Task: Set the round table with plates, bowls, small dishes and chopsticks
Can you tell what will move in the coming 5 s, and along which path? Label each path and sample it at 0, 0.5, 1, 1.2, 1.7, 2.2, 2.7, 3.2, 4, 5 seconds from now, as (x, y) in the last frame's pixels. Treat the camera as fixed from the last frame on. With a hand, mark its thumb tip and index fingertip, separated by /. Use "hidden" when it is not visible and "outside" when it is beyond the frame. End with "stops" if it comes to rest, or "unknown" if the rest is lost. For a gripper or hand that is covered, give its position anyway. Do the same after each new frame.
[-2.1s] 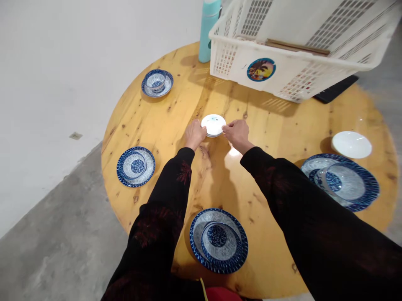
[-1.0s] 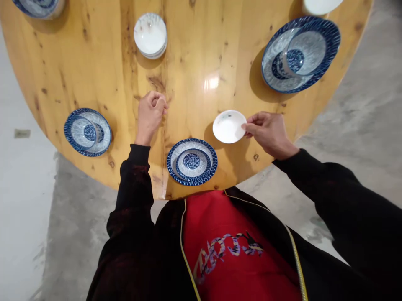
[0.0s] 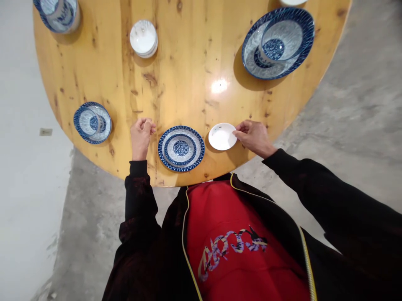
small white dish: (143, 37) (143, 37) (143, 37) (143, 37) (143, 37) (146, 46) (147, 45) (138, 114) (126, 147) (123, 147)
left hand: (151, 119)/(151, 123) (151, 120)/(151, 124) (148, 117)/(149, 119) (145, 113)/(147, 115) unknown
right hand: (234, 134)/(236, 134) (234, 134)/(235, 134) (231, 136)/(231, 136) (231, 132)/(233, 134) (190, 81)/(190, 86) (160, 48)/(161, 52) (160, 48)/(162, 47) (150, 108)/(153, 110) (134, 140)/(135, 141) (154, 85)/(153, 88)

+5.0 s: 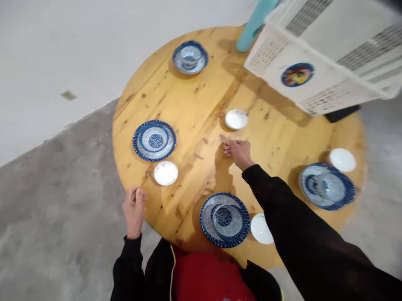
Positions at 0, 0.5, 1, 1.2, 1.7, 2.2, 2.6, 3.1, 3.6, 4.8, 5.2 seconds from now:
small white dish: (236, 119) (238, 118) (229, 134) (218, 163) (176, 228) (85, 225) (70, 190) (93, 114) (140, 86) (171, 75) (173, 74)
left hand: (141, 188)/(143, 190) (179, 172)/(181, 174) (178, 206)/(181, 209) (188, 209)/(189, 212) (169, 234)/(171, 231) (75, 228)/(85, 231) (59, 191)/(74, 185) (85, 111)/(95, 113) (137, 80)/(143, 85) (170, 75)/(171, 76) (171, 73)/(171, 76)
right hand: (229, 142)/(229, 145) (242, 125)/(241, 129) (234, 145)/(234, 146) (226, 170)/(227, 172) (186, 226)/(189, 229) (100, 225)/(103, 229) (82, 193)/(87, 196) (99, 122)/(102, 128) (139, 94)/(140, 99) (167, 85)/(166, 82) (168, 84)/(168, 82)

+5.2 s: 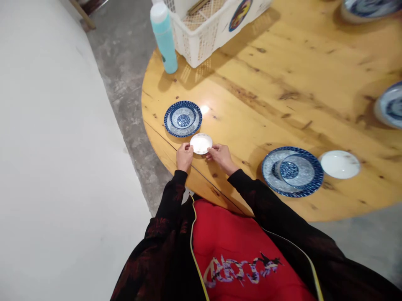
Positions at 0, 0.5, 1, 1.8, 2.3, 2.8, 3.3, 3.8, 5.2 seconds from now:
small white dish: (340, 164) (340, 164) (340, 164) (336, 156) (335, 154) (341, 161) (340, 163) (343, 163) (341, 159)
blue patterned plate with bowl: (292, 171) (292, 171) (292, 171) (292, 171) (292, 171) (292, 171) (292, 171) (291, 167) (285, 166)
left hand: (191, 146)/(192, 146) (184, 153)/(184, 154) (196, 181)/(194, 178) (236, 205)/(230, 200) (222, 204)/(218, 200) (224, 203)/(219, 198) (249, 186)/(247, 187) (263, 172)/(263, 177) (259, 173)/(261, 177)
right hand: (207, 150)/(208, 150) (230, 153)/(231, 154) (401, 195)/outside (348, 163)/(348, 169) (338, 165)/(335, 165) (343, 170)/(351, 173) (342, 173)/(349, 180) (341, 173)/(347, 178) (339, 171)/(348, 175)

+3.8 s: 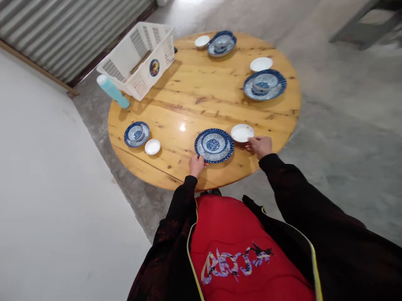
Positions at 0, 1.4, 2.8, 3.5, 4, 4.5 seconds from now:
left hand: (203, 156)/(204, 159) (198, 157)/(200, 159) (198, 158)/(199, 162) (198, 156)/(198, 161) (203, 151)/(200, 150) (206, 170)/(206, 176)
right hand: (247, 140)/(248, 141) (245, 139)/(248, 139) (242, 145)/(245, 145) (243, 143)/(245, 144) (257, 119)/(257, 120) (254, 146)/(256, 150)

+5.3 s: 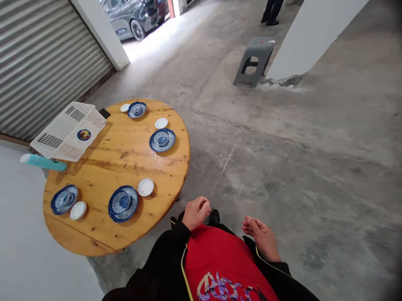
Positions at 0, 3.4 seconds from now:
left hand: (207, 203)/(208, 208) (144, 86)/(145, 86)
right hand: (244, 217)/(244, 219) (132, 78)/(134, 83)

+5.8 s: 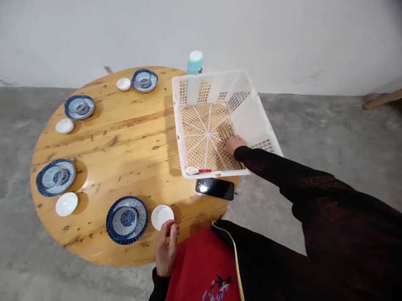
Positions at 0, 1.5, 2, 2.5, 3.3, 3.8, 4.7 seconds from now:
bunch of wooden chopsticks: (230, 145) hidden hidden hidden (166, 219) (146, 286) (150, 267)
left hand: (175, 225)/(176, 223) (176, 231)/(179, 227) (172, 234)/(174, 231) (169, 224)/(172, 222) (180, 240)/(184, 239) outside (158, 289)/(158, 294)

